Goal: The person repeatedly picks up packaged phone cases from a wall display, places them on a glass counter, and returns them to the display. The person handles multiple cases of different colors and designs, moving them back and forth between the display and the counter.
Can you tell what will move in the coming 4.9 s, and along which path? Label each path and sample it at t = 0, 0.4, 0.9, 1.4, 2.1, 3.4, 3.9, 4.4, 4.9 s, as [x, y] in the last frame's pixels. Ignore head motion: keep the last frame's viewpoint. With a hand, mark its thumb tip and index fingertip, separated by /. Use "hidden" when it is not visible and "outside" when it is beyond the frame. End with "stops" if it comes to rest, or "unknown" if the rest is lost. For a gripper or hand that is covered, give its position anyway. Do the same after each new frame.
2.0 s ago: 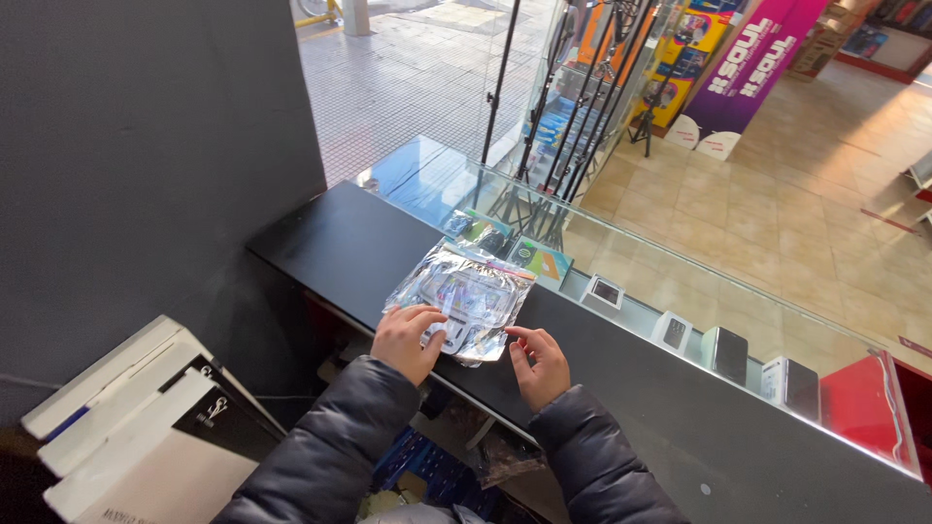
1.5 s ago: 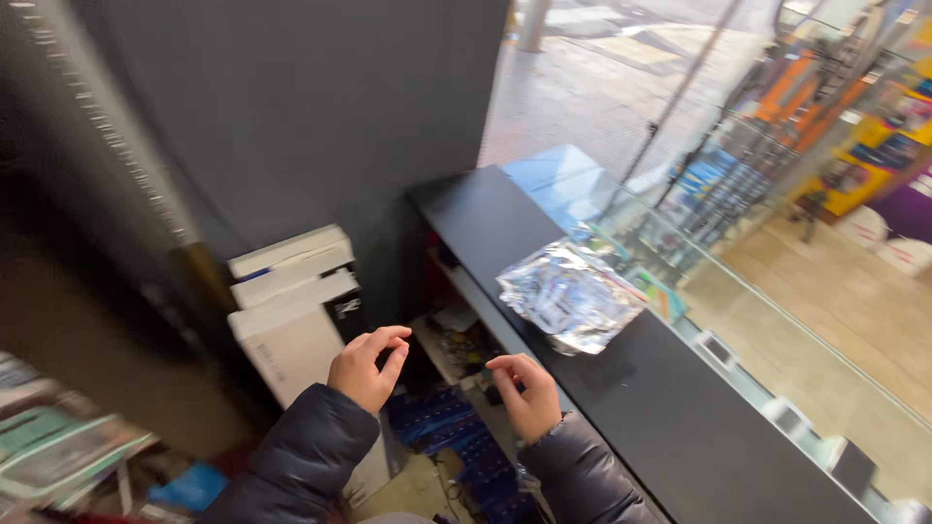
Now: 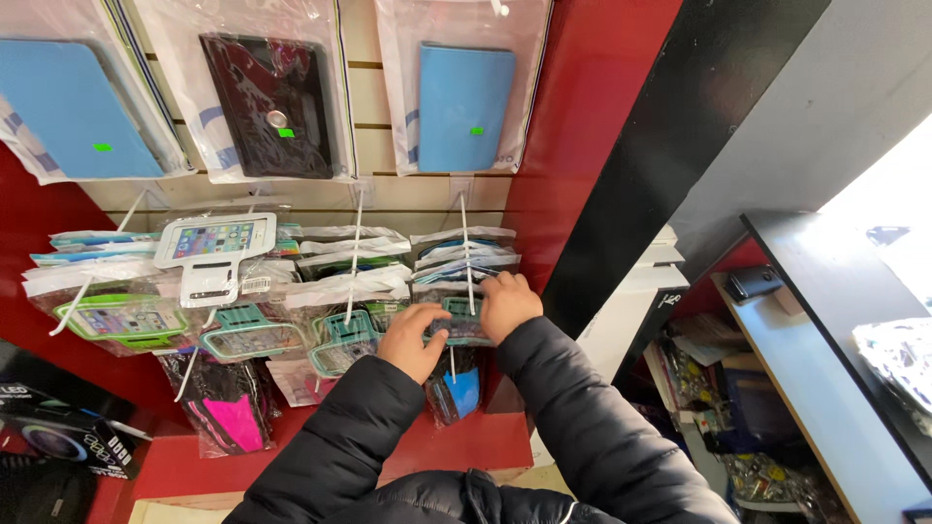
teal armband phone case in plastic bag: [457, 323] [469, 356] [608, 365] [824, 405] outside [913, 364] stops
gray armband phone case in plastic bag: hidden [467, 308] [467, 308] [467, 308] [467, 308] [467, 308] [467, 308] [449, 316] [460, 336]
left hand: [440, 331]/[448, 315] [441, 321]/[447, 299] [568, 365]/[574, 348] [789, 380]/[791, 370] outside [724, 376]/[700, 381] [490, 337]/[482, 312] [440, 333]/[432, 300] [432, 328]/[427, 298]
right hand: [484, 299]/[485, 291] [499, 325]/[500, 323] [684, 352]/[666, 346] [895, 443]/outside outside [763, 379]/[750, 388] [517, 344]/[508, 339] [472, 285]/[458, 259] [477, 306]/[467, 301]

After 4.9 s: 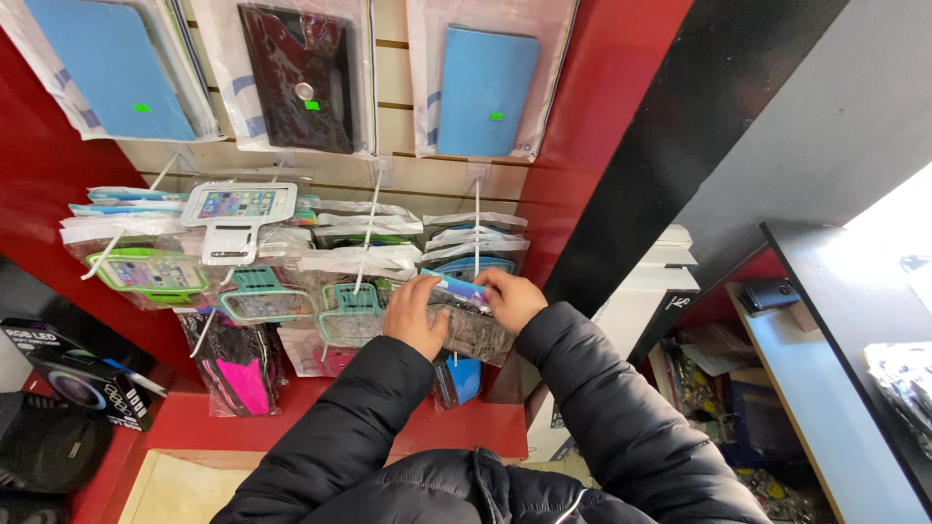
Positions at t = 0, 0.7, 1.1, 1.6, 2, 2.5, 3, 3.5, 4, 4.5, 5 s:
gray armband phone case in plastic bag: [467, 319] [549, 326] [687, 355] outside outside outside outside stops
blue armband phone case in plastic bag: [475, 269] [475, 269] [475, 269] [475, 269] [475, 269] [475, 269] [475, 269] [475, 269] [475, 269] [454, 278] [457, 290]
left hand: [441, 308]/[438, 278] [501, 317]/[510, 304] [645, 333]/[651, 309] [921, 358]/[925, 332] outside outside [920, 398]/[918, 395] [682, 348]/[652, 356] [467, 312]/[480, 307] [432, 310]/[439, 308] [432, 309]/[439, 306]
right hand: [487, 291]/[478, 285] [618, 302]/[606, 290] [811, 369]/[805, 368] outside outside outside outside [710, 387]/[704, 396] [495, 306]/[486, 281] [487, 260]/[478, 238] [484, 272]/[491, 271]

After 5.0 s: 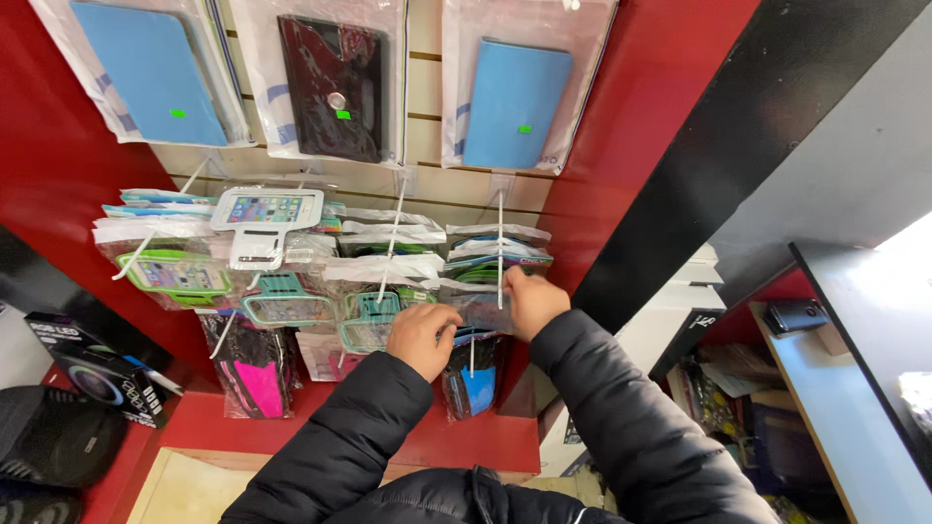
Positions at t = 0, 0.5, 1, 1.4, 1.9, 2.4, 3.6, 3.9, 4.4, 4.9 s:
blue armband phone case in plastic bag: [478, 307] [500, 350] [633, 362] [851, 415] outside outside outside stops
green armband phone case with colorful header card: [478, 272] [478, 272] [478, 272] [478, 272] [478, 272] [478, 272] [478, 272] [478, 272] [479, 326] [477, 324]
left hand: [452, 326]/[459, 323] [481, 322]/[466, 279] [594, 341]/[590, 324] [813, 382]/[811, 364] outside outside [501, 333]/[511, 338] [458, 336]/[463, 333] [449, 333]/[457, 330] [457, 321]/[449, 288]
right hand: [505, 289]/[511, 287] [523, 319]/[523, 318] [706, 343]/[706, 345] [786, 473]/[825, 423] outside outside [537, 334]/[531, 330] [491, 279]/[494, 250] [494, 282]/[491, 284] [499, 305]/[496, 306]

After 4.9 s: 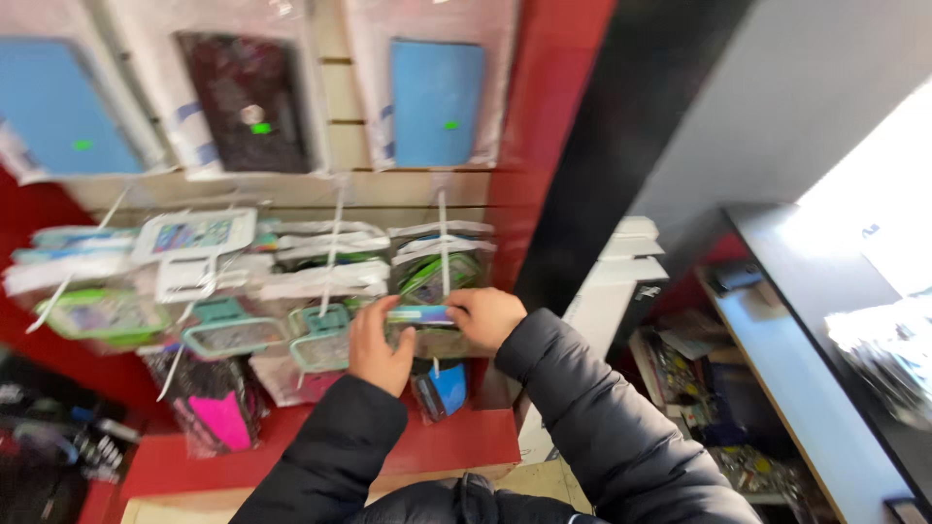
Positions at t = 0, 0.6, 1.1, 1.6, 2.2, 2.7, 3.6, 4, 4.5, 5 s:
green armband phone case with colorful header card: [430, 329] [615, 359] [855, 384] outside [923, 376] [875, 354] stops
green armband phone case in white-topped bag: [437, 277] [437, 277] [437, 277] [437, 277] [437, 277] [437, 277] [437, 277] [425, 288] [431, 304] [445, 356]
left hand: [405, 330]/[392, 297] [585, 348]/[584, 341] [836, 362]/[834, 346] [928, 353]/[913, 325] [889, 355]/[896, 337] [761, 361]/[750, 366] [421, 335]/[420, 344] [407, 336]/[411, 327] [403, 336]/[404, 318] [414, 349]/[381, 303]
right hand: [445, 307]/[445, 309] [694, 334]/[693, 319] [803, 466]/[858, 397] outside [923, 414]/outside [766, 378]/[766, 374] [448, 290]/[446, 265] [457, 273]/[436, 243] [453, 284]/[442, 283] [454, 310]/[440, 308]

